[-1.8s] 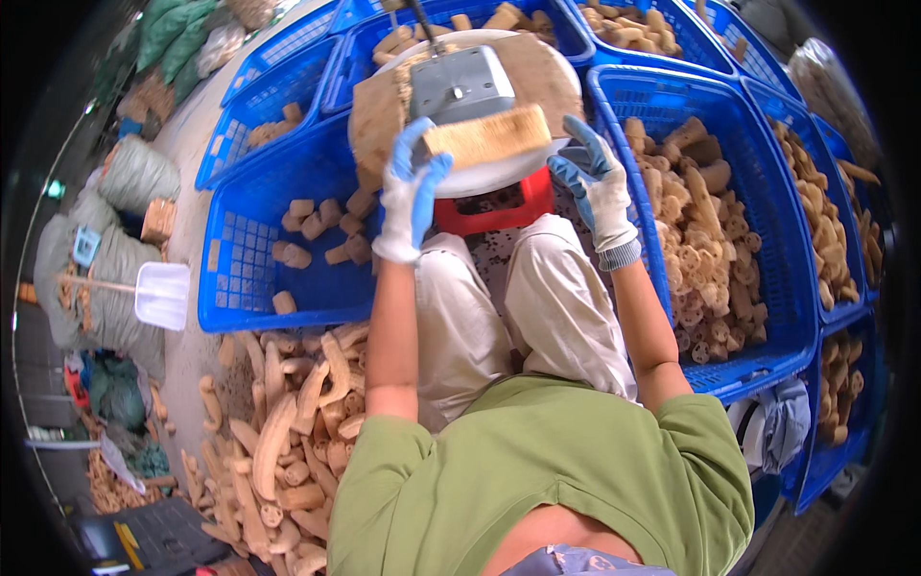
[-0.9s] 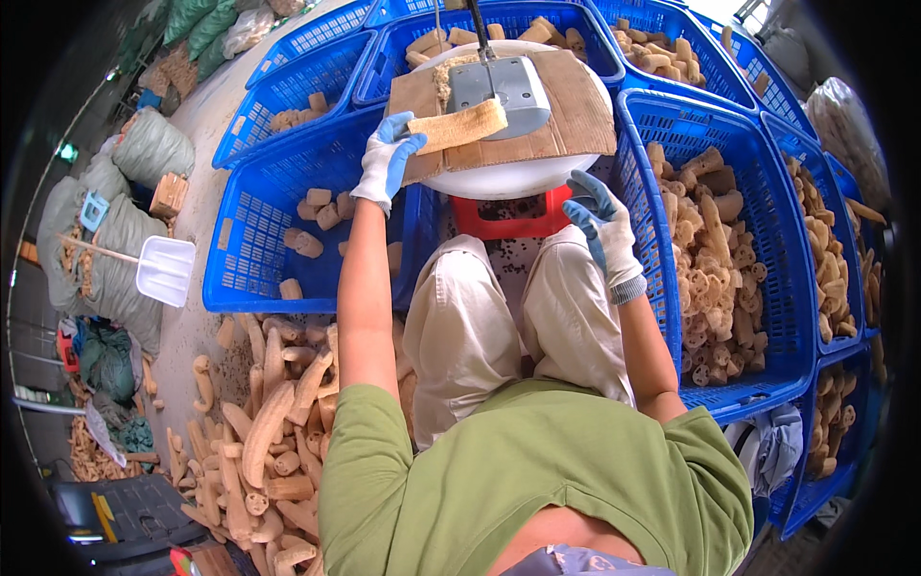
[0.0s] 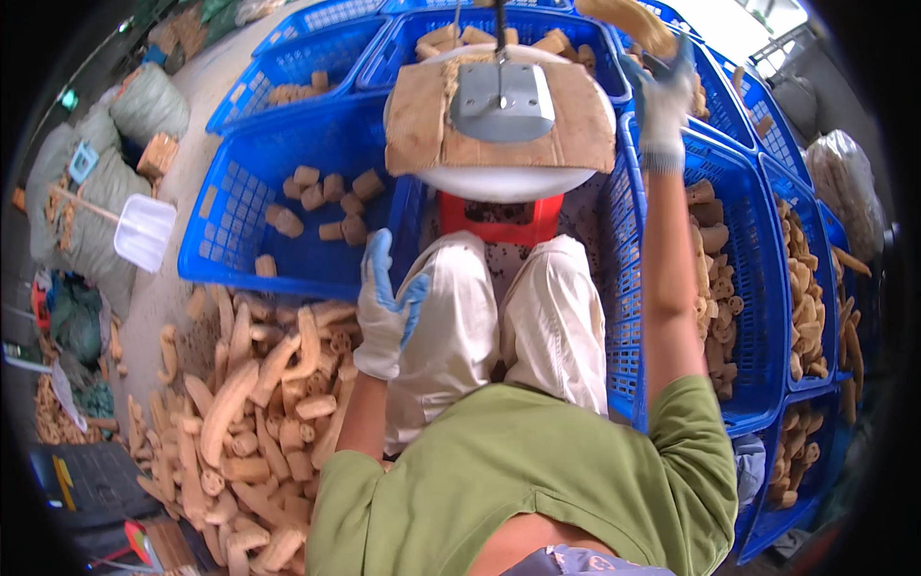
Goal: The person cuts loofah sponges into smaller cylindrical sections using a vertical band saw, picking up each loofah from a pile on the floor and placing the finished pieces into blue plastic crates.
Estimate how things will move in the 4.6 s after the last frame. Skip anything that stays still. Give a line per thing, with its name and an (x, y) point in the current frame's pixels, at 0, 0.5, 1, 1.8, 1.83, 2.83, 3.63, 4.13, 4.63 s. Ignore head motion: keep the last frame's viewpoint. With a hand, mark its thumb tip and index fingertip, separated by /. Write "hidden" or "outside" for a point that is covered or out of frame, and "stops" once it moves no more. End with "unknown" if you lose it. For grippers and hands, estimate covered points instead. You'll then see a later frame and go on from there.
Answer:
thick loofah piece: hidden (394, 409) (377, 383) (459, 268) (466, 254) (524, 112) (517, 92) (523, 89) (648, 198)
left hand: (425, 279)/(385, 238) (392, 423)/(383, 420) (394, 391)/(370, 381) (414, 216)/(454, 208) (413, 209)/(458, 199) (499, 131)/(500, 127) (488, 106)/(494, 98) (497, 112)/(495, 98) (615, 185)/(607, 175)
right hand: (642, 71)/(676, 53) (601, 175)/(613, 152) (612, 184)/(621, 168) (490, 291)/(465, 208) (497, 279)/(484, 195) (536, 140)/(527, 84) (528, 116)/(524, 64) (532, 109)/(535, 62) (644, 228)/(673, 169)

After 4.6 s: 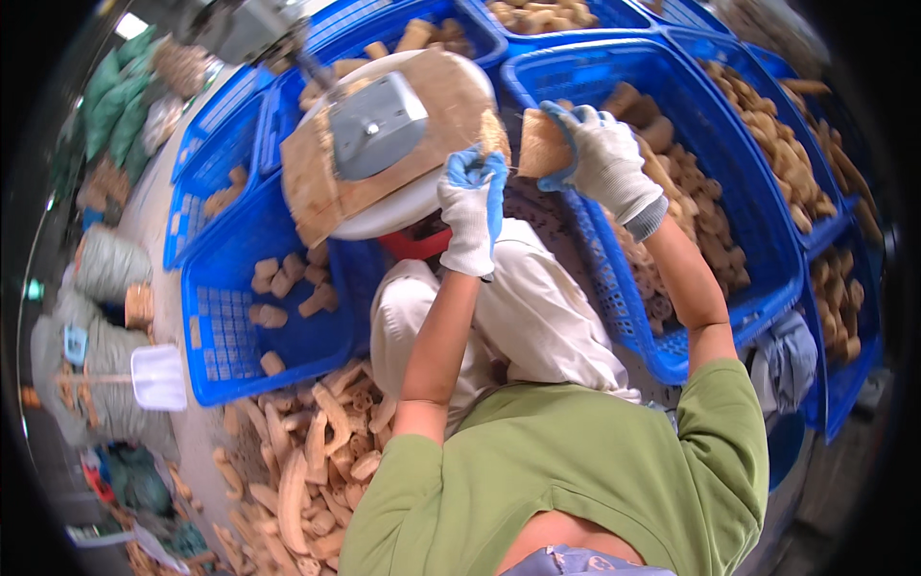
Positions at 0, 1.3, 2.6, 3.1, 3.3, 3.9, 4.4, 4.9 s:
thick loofah piece: (547, 144) (665, 150) (623, 227) (469, 192) (416, 167) (359, 152) (357, 151) (354, 143)
left hand: (499, 154)/(489, 149) (575, 243)/(580, 242) (620, 232)/(590, 184) (444, 225)/(417, 167) (393, 200)/(369, 154) (341, 171)/(326, 146) (342, 168)/(316, 142) (343, 157)/(316, 135)
right hand: (558, 177)/(554, 103) (657, 176)/(689, 132) (635, 237)/(659, 175) (567, 193)/(566, 141) (456, 177)/(449, 128) (393, 147)/(398, 123) (391, 141)/(393, 122) (389, 131)/(391, 117)

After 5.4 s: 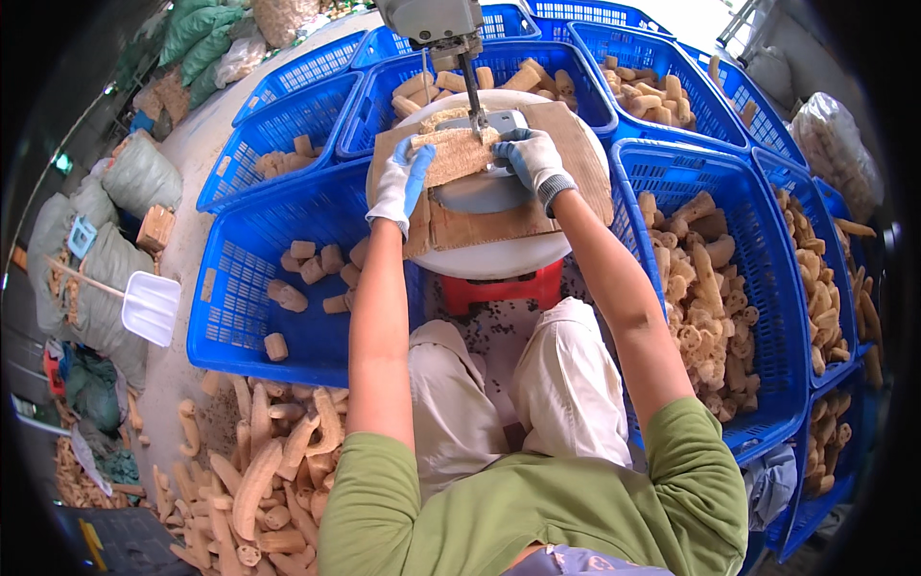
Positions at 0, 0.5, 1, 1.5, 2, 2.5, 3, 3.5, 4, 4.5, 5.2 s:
thick loofah piece: (452, 154) (393, 154) (335, 258) (399, 313) (464, 207) (465, 175) (462, 170) (459, 165) (455, 159) (451, 152) (327, 276)
short loofah ring offcut: hidden hidden hidden hidden hidden hidden hidden hidden hidden (486, 142) (677, 253)
left hand: (430, 148)/(422, 140) (363, 157)/(395, 152) (329, 265)/(393, 256) (347, 307)/(404, 297) (445, 213)/(430, 178) (456, 181)/(439, 151) (453, 178)/(434, 149) (451, 167)/(432, 143) (437, 139)/(430, 143) (426, 128)/(422, 140) (297, 318)/(323, 296)
right hand: (494, 147)/(496, 146) (557, 157)/(554, 150) (691, 270)/(694, 264) (408, 334)/(395, 260) (491, 205)/(499, 191) (492, 174)/(501, 169) (489, 171)/(495, 169) (488, 161)/(495, 160) (485, 141)/(490, 148) (485, 130)/(499, 130) (695, 268)/(680, 247)

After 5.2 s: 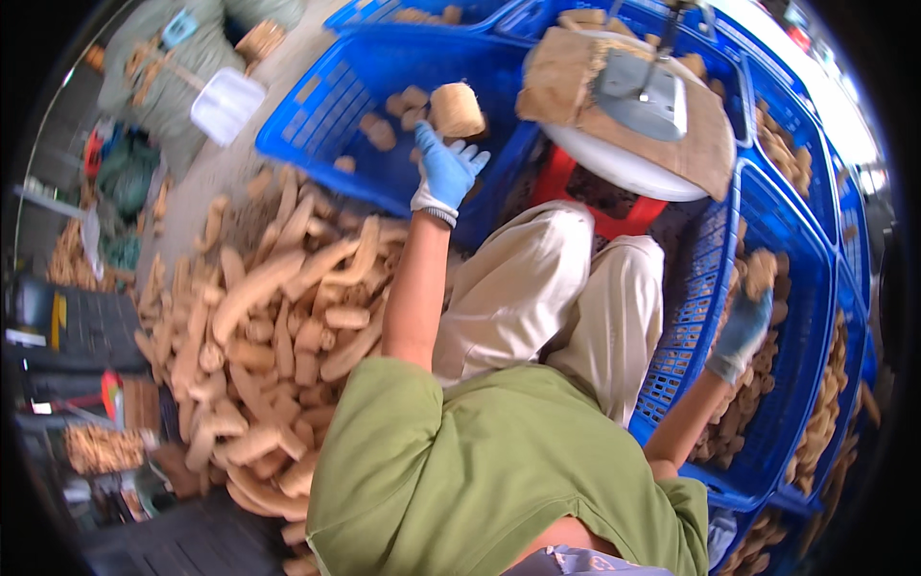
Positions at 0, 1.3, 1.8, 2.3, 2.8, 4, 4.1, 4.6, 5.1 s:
thick loofah piece: (456, 111) (372, 167) stops
long tapered loofah: hidden (334, 316) (536, 189) (690, 149) (695, 124) (670, 141) (637, 125) (603, 98) (606, 92)
small loofah end stub: hidden hidden hidden hidden hidden (580, 145) (547, 130) (512, 109) (524, 95)
left hand: (418, 123)/(444, 125) (360, 284)/(362, 271) (568, 189)/(601, 185) (636, 122)/(630, 102) (635, 94)/(632, 90) (618, 123)/(615, 93) (583, 114)/(583, 73) (546, 91)/(540, 53) (553, 73)/(549, 48)
right hand: (766, 292)/(762, 270) (569, 285)/(585, 224) (577, 234)/(572, 142) (674, 162)/(679, 115) (679, 132)/(680, 92) (657, 152)/(656, 110) (666, 164)/(683, 114) (657, 130)/(664, 111) (660, 124)/(671, 113)

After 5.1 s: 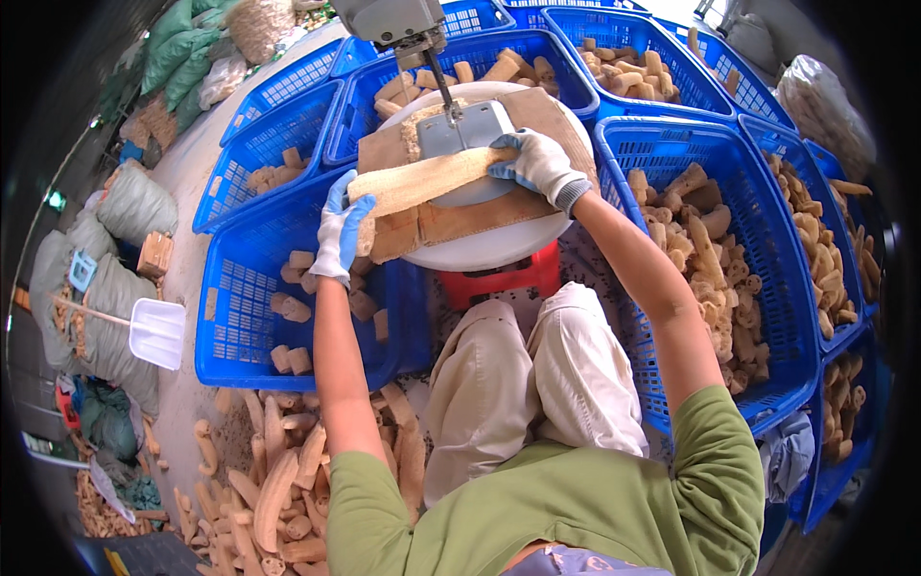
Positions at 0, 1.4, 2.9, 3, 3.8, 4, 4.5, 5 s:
long tapered loofah: (429, 179) (653, 205) hidden hidden hidden hidden hidden hidden
short pale loofah piece: (359, 484) (359, 484) (359, 484) (359, 484) (431, 273) (468, 238) (501, 165) (495, 150)
small loofah end stub: (364, 236) (519, 320) hidden hidden hidden hidden hidden hidden
left hand: (374, 198)/(358, 173) (528, 282)/(503, 219) (404, 472)/(376, 482) (375, 456)/(366, 464) (495, 427)/(460, 403) (515, 386)/(483, 353) (474, 195)/(465, 191) (464, 165)/(464, 165)
right hand: (495, 169)/(499, 147) (729, 248)/(738, 198) (693, 310)/(704, 291) (666, 293)/(678, 269) (417, 427)/(408, 344) (467, 344)/(461, 273) (527, 193)/(492, 146) (512, 175)/(487, 128)

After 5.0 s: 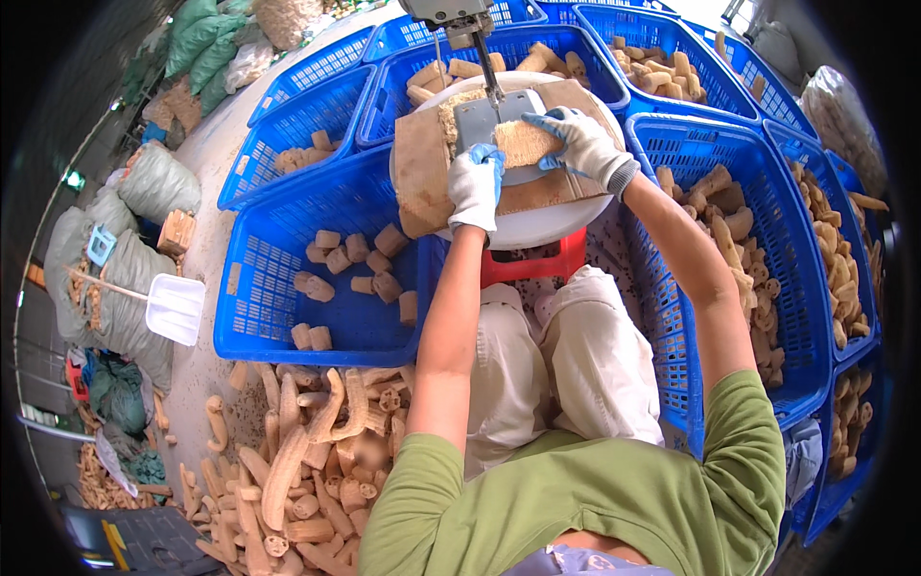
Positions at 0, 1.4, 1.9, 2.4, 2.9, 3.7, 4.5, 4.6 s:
short pale loofah piece: (527, 141) (526, 196) (506, 168) (491, 159) (500, 159) (491, 147) (483, 131) (483, 130)
left hand: (499, 152)/(499, 151) (519, 181)/(501, 160) (493, 200)/(477, 156) (449, 188)/(458, 146) (472, 198)/(469, 158) (479, 159)/(463, 136) (464, 122)/(452, 126) (463, 119)/(452, 124)
right hand: (546, 164)/(523, 117) (552, 212)/(531, 161) (543, 182)/(541, 147) (528, 168)/(527, 140) (534, 170)/(525, 136) (519, 150)/(520, 124) (510, 122)/(525, 112) (511, 118)/(523, 111)

